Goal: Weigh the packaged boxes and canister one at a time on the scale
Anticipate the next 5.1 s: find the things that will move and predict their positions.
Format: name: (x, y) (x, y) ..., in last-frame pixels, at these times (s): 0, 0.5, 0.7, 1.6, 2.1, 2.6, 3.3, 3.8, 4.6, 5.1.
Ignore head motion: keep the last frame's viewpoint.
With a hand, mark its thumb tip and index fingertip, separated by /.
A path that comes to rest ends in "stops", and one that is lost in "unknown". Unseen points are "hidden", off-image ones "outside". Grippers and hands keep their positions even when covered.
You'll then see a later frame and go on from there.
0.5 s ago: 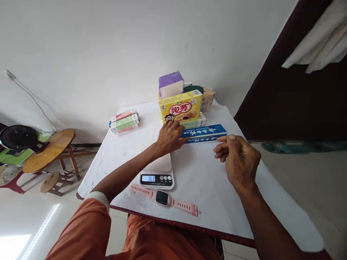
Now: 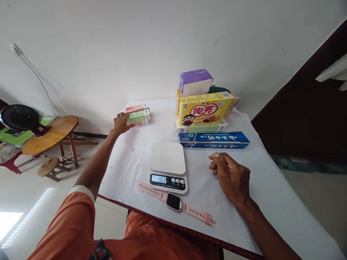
light green toothpaste box: (136, 117) (137, 119) (151, 134) (174, 153) (217, 131) (215, 135) stops
pink toothpaste box: (137, 124) (137, 124) (137, 124) (137, 124) (137, 124) (137, 124) (137, 122) (142, 130) (177, 157) (195, 136)
left hand: (135, 124)/(130, 116) (134, 128)/(130, 121) (145, 143)/(140, 133) (164, 160)/(165, 146) (205, 137)/(206, 124) (148, 120)/(147, 116) (137, 127)/(133, 120) (140, 139)/(135, 132) (169, 170)/(171, 143) (183, 145)/(182, 131)
right hand: (216, 153)/(209, 161) (218, 153)/(211, 161) (220, 152)/(212, 160) (240, 150)/(226, 158) (266, 149)/(242, 155) (245, 151)/(230, 157) (234, 150)/(225, 158) (237, 151)/(226, 158) (254, 150)/(235, 156) (209, 156)/(208, 166)

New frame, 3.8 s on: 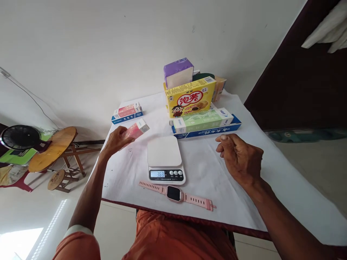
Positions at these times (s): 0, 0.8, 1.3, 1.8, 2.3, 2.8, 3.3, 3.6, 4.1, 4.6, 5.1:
pink toothpaste box: (134, 131) (169, 151) (182, 127) (201, 113) (198, 115) stops
pale pink toothpaste box: (127, 110) (127, 110) (127, 110) (127, 110) (129, 111) (130, 112) (163, 148) (163, 148) (186, 119) (198, 104) (197, 105)
left hand: (134, 139)/(129, 134) (165, 164)/(163, 138) (174, 138)/(171, 124) (195, 122)/(193, 110) (132, 117)/(127, 106) (130, 119)/(127, 113) (159, 156)/(160, 143) (159, 159)/(160, 138) (182, 130)/(177, 115) (180, 105)/(178, 98) (130, 120)/(129, 109)
right hand: (223, 135)/(217, 143) (238, 131)/(224, 140) (202, 145)/(203, 154) (192, 153)/(193, 158) (193, 151)/(196, 157) (193, 150)/(195, 156) (193, 151)/(194, 155) (193, 150)/(194, 155) (193, 150)/(194, 153) (196, 150)/(196, 154) (195, 150)/(197, 155)

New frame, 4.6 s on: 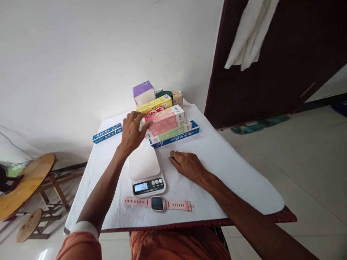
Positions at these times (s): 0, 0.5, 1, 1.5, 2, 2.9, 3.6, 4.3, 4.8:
pale pink toothpaste box: (162, 118) (162, 120) (162, 120) (162, 120) (162, 120) (162, 120) (162, 120) (163, 118) (154, 136)
blue toothpaste box with green logo: (107, 133) (109, 133) (109, 147) (135, 156) (143, 158) (163, 109) (195, 140) (192, 142) (192, 142)
left hand: (147, 122)/(146, 116) (112, 138)/(110, 127) (110, 149)/(108, 143) (130, 164)/(131, 151) (138, 169)/(139, 151) (160, 117)/(157, 105) (193, 148)/(189, 139) (156, 129)/(148, 117) (147, 148)/(139, 137)
right hand: (171, 157)/(172, 161) (170, 157)/(173, 161) (170, 157)/(173, 161) (170, 157)/(172, 160) (170, 157)/(172, 160) (170, 158)/(171, 159) (163, 166)/(163, 165) (165, 163)/(167, 168) (165, 163)/(167, 167)

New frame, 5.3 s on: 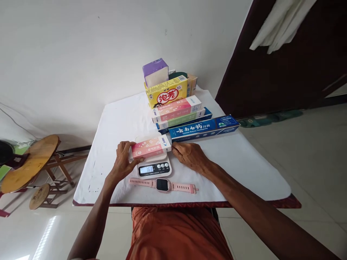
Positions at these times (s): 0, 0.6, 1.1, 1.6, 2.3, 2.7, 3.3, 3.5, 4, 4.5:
pale pink toothpaste box: (150, 147) (149, 149) (122, 119) (122, 111) stops
blue toothpaste box with green logo: (202, 129) (202, 129) (202, 129) (202, 129) (206, 127) (214, 128) (148, 150) (149, 148) (143, 150) (117, 108)
left hand: (143, 157)/(136, 145) (142, 158)/(139, 145) (120, 124)/(117, 119) (124, 114)/(118, 106) (189, 138)/(187, 129) (198, 136)/(200, 125) (139, 159)/(139, 147) (138, 158)/(139, 145) (137, 158)/(137, 147) (116, 114)/(114, 108)
right hand: (173, 148)/(174, 152) (173, 148)/(177, 154) (172, 147)/(176, 154) (173, 146)/(175, 152) (173, 148)/(173, 150) (174, 148)/(171, 143) (174, 149)/(174, 151) (174, 147)/(176, 152) (174, 147)/(177, 152) (175, 145)/(179, 152)

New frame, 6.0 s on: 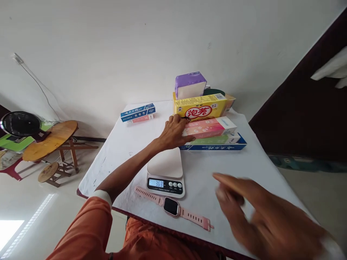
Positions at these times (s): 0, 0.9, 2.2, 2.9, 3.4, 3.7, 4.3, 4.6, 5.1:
light green toothpaste box: (209, 140) (209, 140) (209, 140) (215, 132) (191, 147) (167, 157) (163, 154) (141, 125) (139, 121)
pink toothpaste box: (207, 128) (166, 159) (140, 105) (138, 107) stops
left hand: (194, 138)/(190, 124) (156, 169)/(157, 146) (143, 109)/(140, 101) (203, 142)/(199, 130) (174, 156)/(174, 140) (156, 163)/(157, 152) (149, 159)/(151, 147) (134, 132)/(134, 124) (134, 125)/(134, 121)

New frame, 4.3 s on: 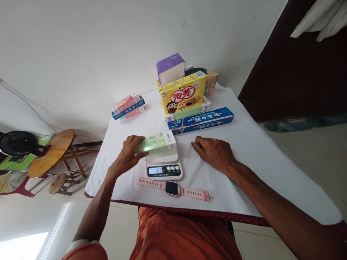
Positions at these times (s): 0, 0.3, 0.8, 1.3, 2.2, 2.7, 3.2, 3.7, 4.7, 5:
blue toothpaste box: (201, 121) (201, 121) (201, 121) (202, 118) (229, 118) (161, 148) (162, 148) (130, 126) (127, 111) (128, 112)
light green toothpaste box: (155, 142) (132, 120) (130, 116) stops
left hand: (144, 150)/(144, 139) (127, 128)/(125, 120) (126, 122)/(126, 117) (178, 125)/(176, 119) (200, 127)/(202, 114) (146, 158)/(143, 147) (151, 160)/(149, 141) (124, 134)/(121, 127) (123, 119)/(120, 112) (122, 119)/(120, 114)

